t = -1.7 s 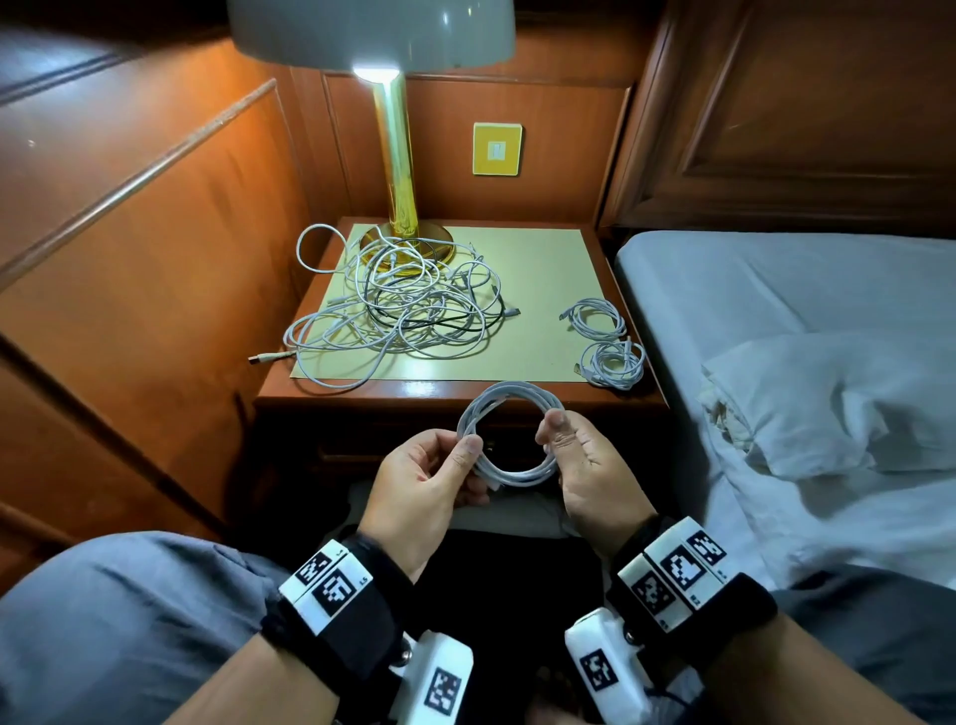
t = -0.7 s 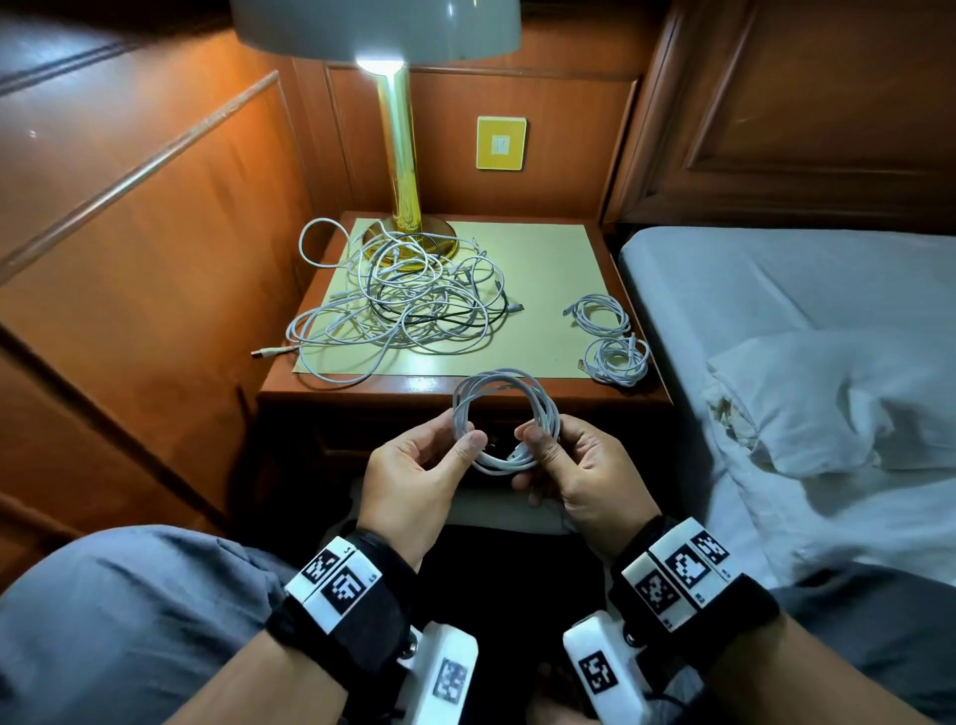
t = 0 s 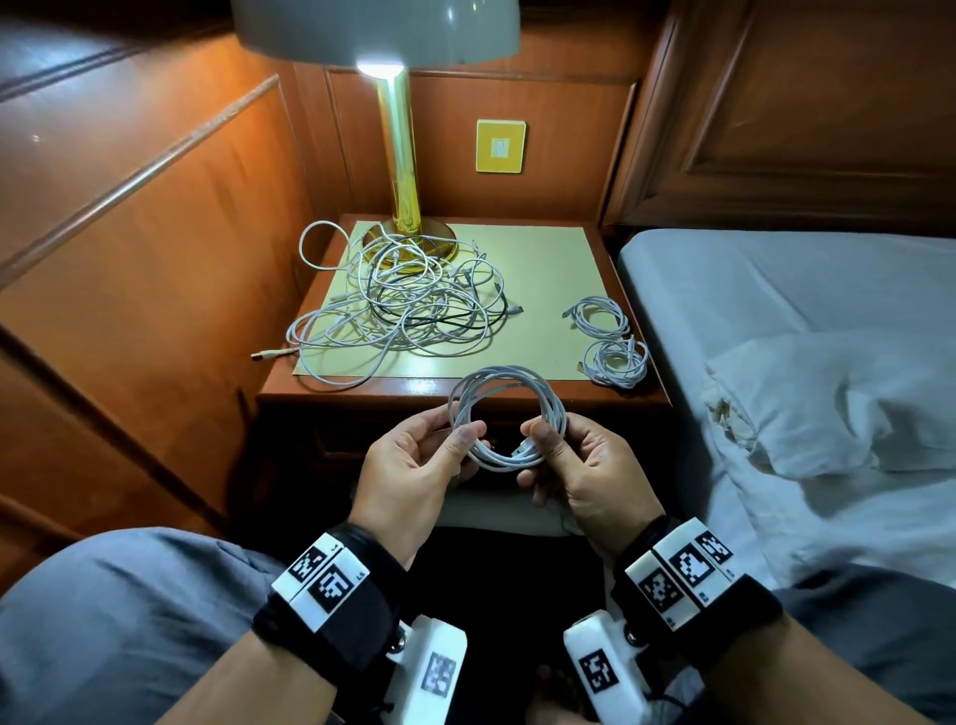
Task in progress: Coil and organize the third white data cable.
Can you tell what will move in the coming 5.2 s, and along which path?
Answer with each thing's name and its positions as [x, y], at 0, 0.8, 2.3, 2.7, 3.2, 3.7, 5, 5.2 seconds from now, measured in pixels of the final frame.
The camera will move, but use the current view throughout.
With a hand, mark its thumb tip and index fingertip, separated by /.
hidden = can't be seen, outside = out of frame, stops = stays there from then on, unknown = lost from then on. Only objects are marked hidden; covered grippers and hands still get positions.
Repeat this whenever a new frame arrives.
coiled white data cable: [506, 419] [496, 428] [500, 449] [508, 444] [521, 437] [518, 438] [510, 436] [510, 440]
left hand: [472, 427]/[468, 408] [471, 436]/[458, 429] [458, 425]/[464, 419] [479, 439]/[477, 422] [475, 452]/[485, 422] [477, 447]/[481, 420] [477, 441]/[473, 420] [474, 441]/[473, 426]
right hand: [531, 423]/[525, 435] [530, 430]/[527, 438] [531, 440]/[530, 455] [534, 436]/[539, 445] [550, 417]/[549, 431] [551, 422]/[550, 429] [543, 416]/[537, 424] [542, 422]/[537, 426]

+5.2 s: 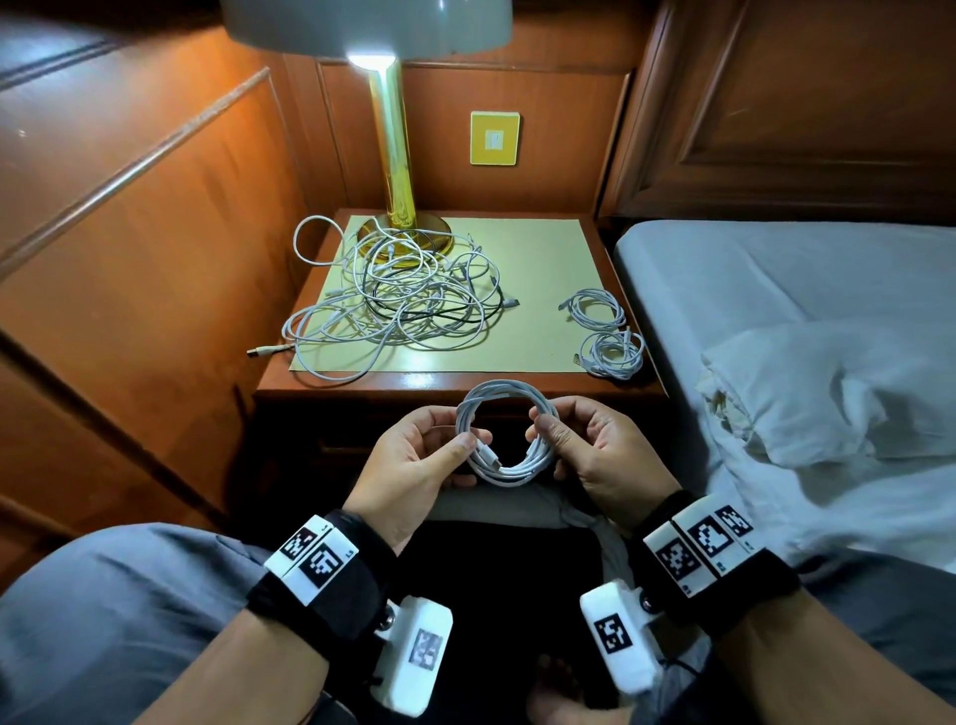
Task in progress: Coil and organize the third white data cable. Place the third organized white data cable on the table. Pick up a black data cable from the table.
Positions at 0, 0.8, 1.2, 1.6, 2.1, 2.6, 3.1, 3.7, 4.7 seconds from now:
coiled white data cable: [506, 432] [531, 360] [606, 271] [618, 246] [587, 262] stops
left hand: [471, 433]/[469, 419] [493, 356]/[491, 343] [518, 284]/[517, 284] [536, 289]/[530, 280] [524, 281]/[520, 279] [525, 278]/[520, 280] [513, 287]/[505, 283] [397, 353]/[388, 350] [365, 320]/[368, 316]
right hand: [538, 413]/[533, 418] [571, 374]/[560, 362] [637, 270]/[629, 286] [639, 256]/[645, 250] [605, 265]/[611, 265] [608, 262]/[617, 271] [632, 214]/[642, 226] [472, 285]/[472, 299] [450, 314]/[459, 309]

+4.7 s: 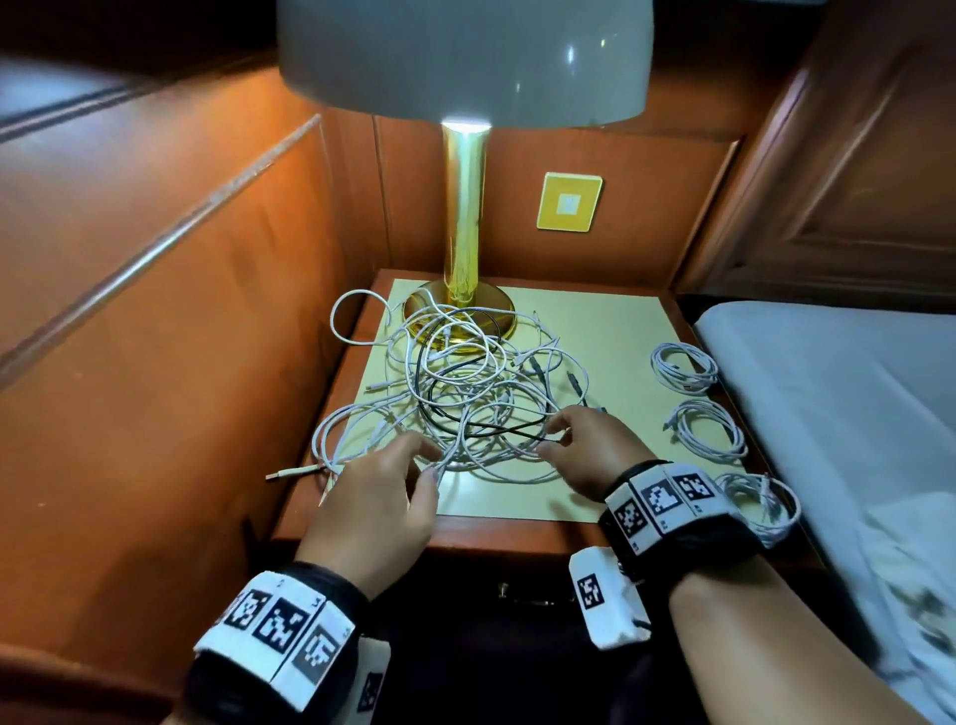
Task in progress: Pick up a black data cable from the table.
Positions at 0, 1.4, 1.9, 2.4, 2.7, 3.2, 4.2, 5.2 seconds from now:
black data cable: [481, 417] [487, 401] [483, 423] [476, 436] [463, 425] [460, 414] [535, 388] [492, 393]
left hand: [437, 465]/[441, 459] [443, 476]/[438, 459] [443, 468]/[433, 406] [437, 455]/[456, 445] [407, 430]/[422, 419] [429, 422]/[446, 416] [425, 441]/[423, 383] [380, 395]/[381, 388]
right hand: [535, 440]/[543, 428] [529, 402]/[530, 406] [523, 418]/[522, 419] [514, 429]/[516, 431] [474, 443]/[514, 449] [433, 449]/[428, 406] [537, 342]/[528, 401] [493, 401]/[578, 341]

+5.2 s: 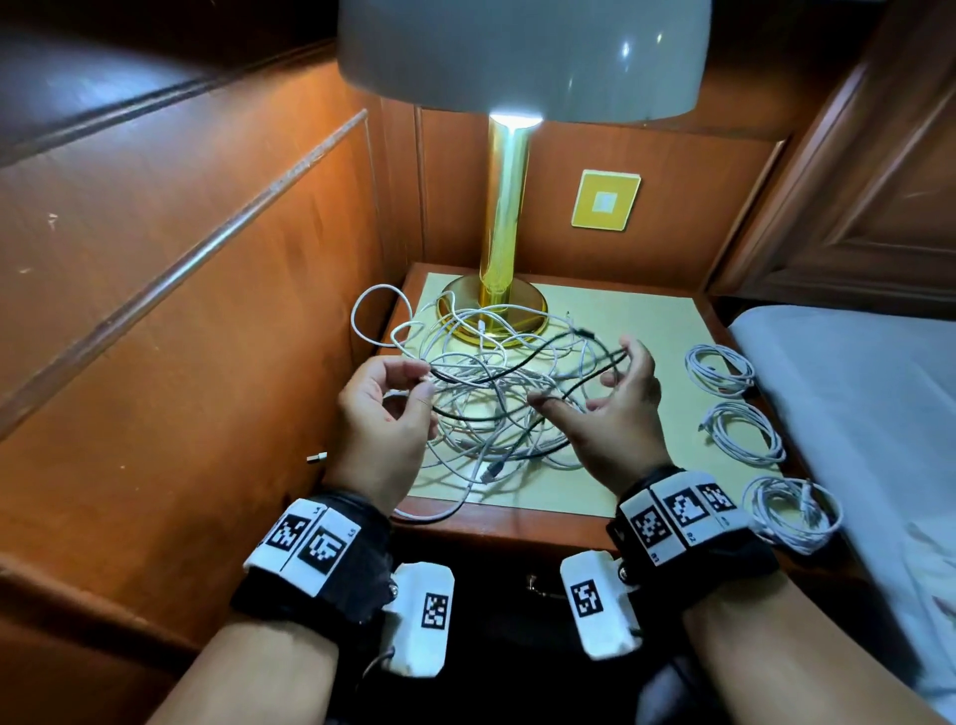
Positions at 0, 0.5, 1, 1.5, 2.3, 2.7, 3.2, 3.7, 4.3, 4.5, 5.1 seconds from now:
black data cable: [530, 386] [469, 412] [496, 427] [553, 392] [537, 412] [524, 402] [598, 358] [623, 377] [520, 480] [522, 481] [627, 448]
left hand: [424, 383]/[426, 375] [375, 340]/[383, 308] [447, 385]/[478, 365] [490, 434]/[488, 359] [449, 370]/[462, 374] [464, 386]/[465, 364] [485, 414]/[495, 413] [484, 450]/[484, 423] [461, 458]/[465, 431] [458, 456]/[462, 430] [456, 445]/[466, 429]
right hand: [533, 393]/[618, 337] [529, 410]/[563, 385] [490, 444]/[467, 370] [542, 352]/[526, 372] [523, 422]/[516, 396] [500, 377]/[492, 408] [596, 331]/[586, 362] [610, 353]/[607, 392] [544, 480]/[553, 471] [547, 492]/[557, 480] [628, 427]/[646, 434]

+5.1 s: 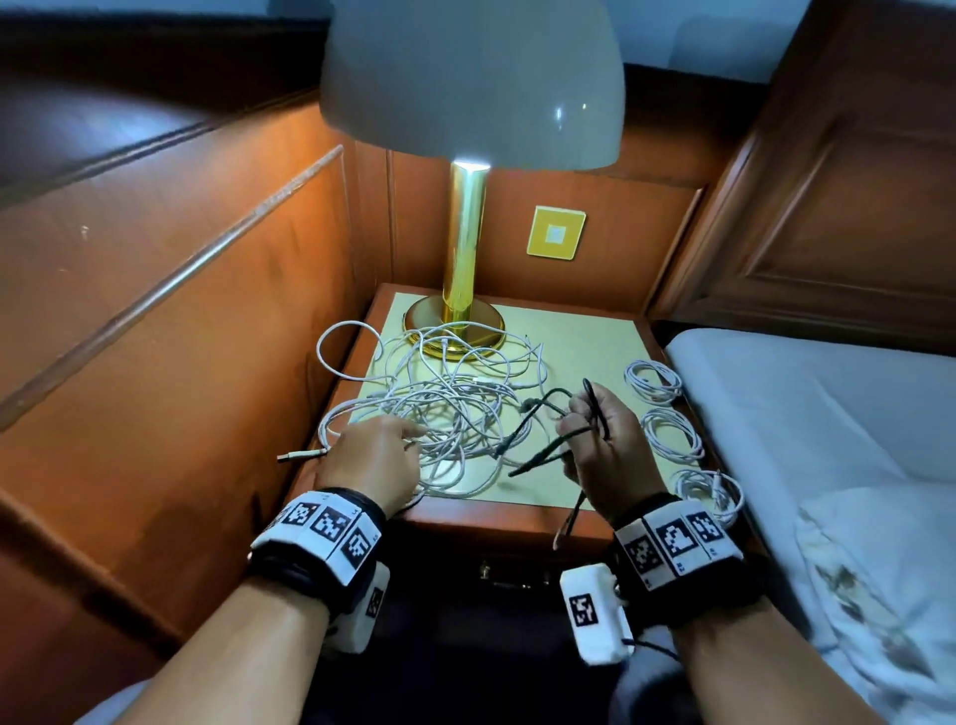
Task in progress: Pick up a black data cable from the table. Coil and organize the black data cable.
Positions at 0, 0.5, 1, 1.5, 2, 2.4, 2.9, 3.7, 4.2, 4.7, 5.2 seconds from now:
black data cable: [560, 433] [615, 527] [842, 644] [749, 464] [783, 507] [786, 504] [865, 483] [754, 517] [747, 513] stops
left hand: [418, 440]/[427, 426] [505, 554]/[536, 510] [853, 605]/[834, 575] [711, 476]/[756, 469] [736, 500]/[745, 501] [736, 486]/[750, 486] [755, 547]/[783, 547] [732, 468]/[753, 472] [711, 462]/[735, 472] [714, 469]/[736, 484] [714, 471]/[735, 481]
right hand: [561, 417]/[574, 421] [613, 549]/[648, 545] [781, 644]/[812, 683] [788, 626]/[767, 530] [851, 516]/[832, 513] [816, 529]/[819, 546] [898, 504]/[858, 496] [780, 506]/[766, 517] [786, 505]/[765, 510] [769, 504]/[762, 507] [784, 497]/[776, 500]

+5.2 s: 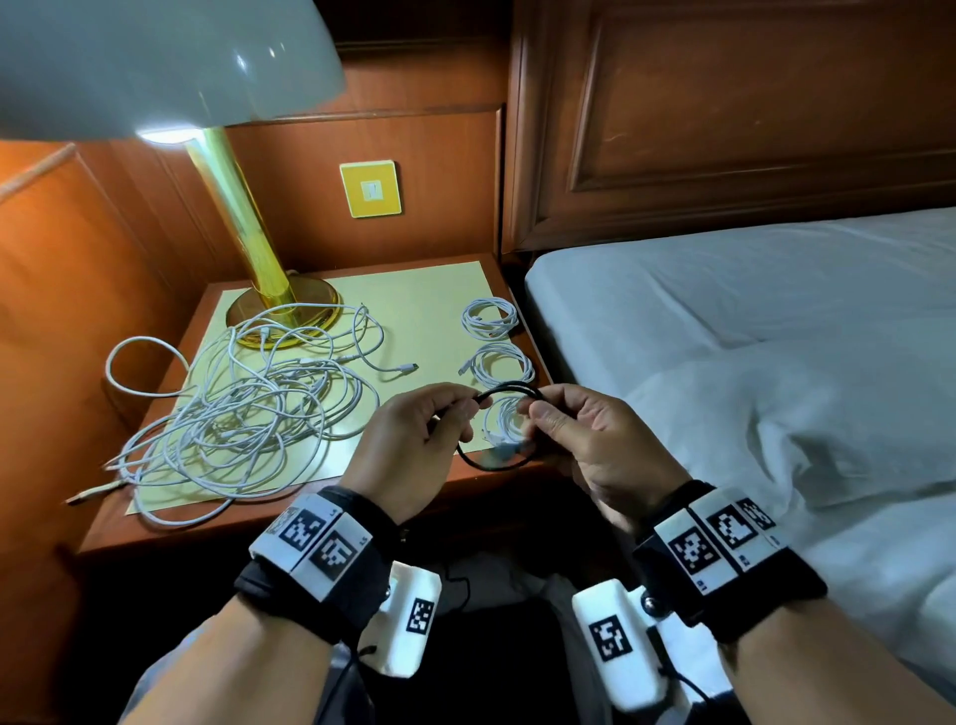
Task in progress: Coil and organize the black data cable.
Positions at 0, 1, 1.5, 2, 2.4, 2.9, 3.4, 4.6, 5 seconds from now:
black data cable: [499, 425] [543, 399] [537, 405] [552, 351] [571, 373] [512, 450] [499, 427] [512, 427] [512, 424]
left hand: [465, 399]/[486, 403] [448, 389]/[466, 382] [498, 453]/[504, 448] [421, 388]/[440, 383] [437, 407]/[459, 404] [492, 420]/[475, 414] [481, 424]/[494, 425] [485, 408]/[486, 417] [482, 410]/[483, 402]
right hand: [529, 407]/[518, 412] [587, 357]/[593, 391] [564, 380]/[542, 401] [590, 368]/[571, 389] [592, 365]/[567, 385] [515, 409]/[526, 456] [533, 387]/[554, 431] [513, 416]/[503, 393] [518, 416]/[515, 395]

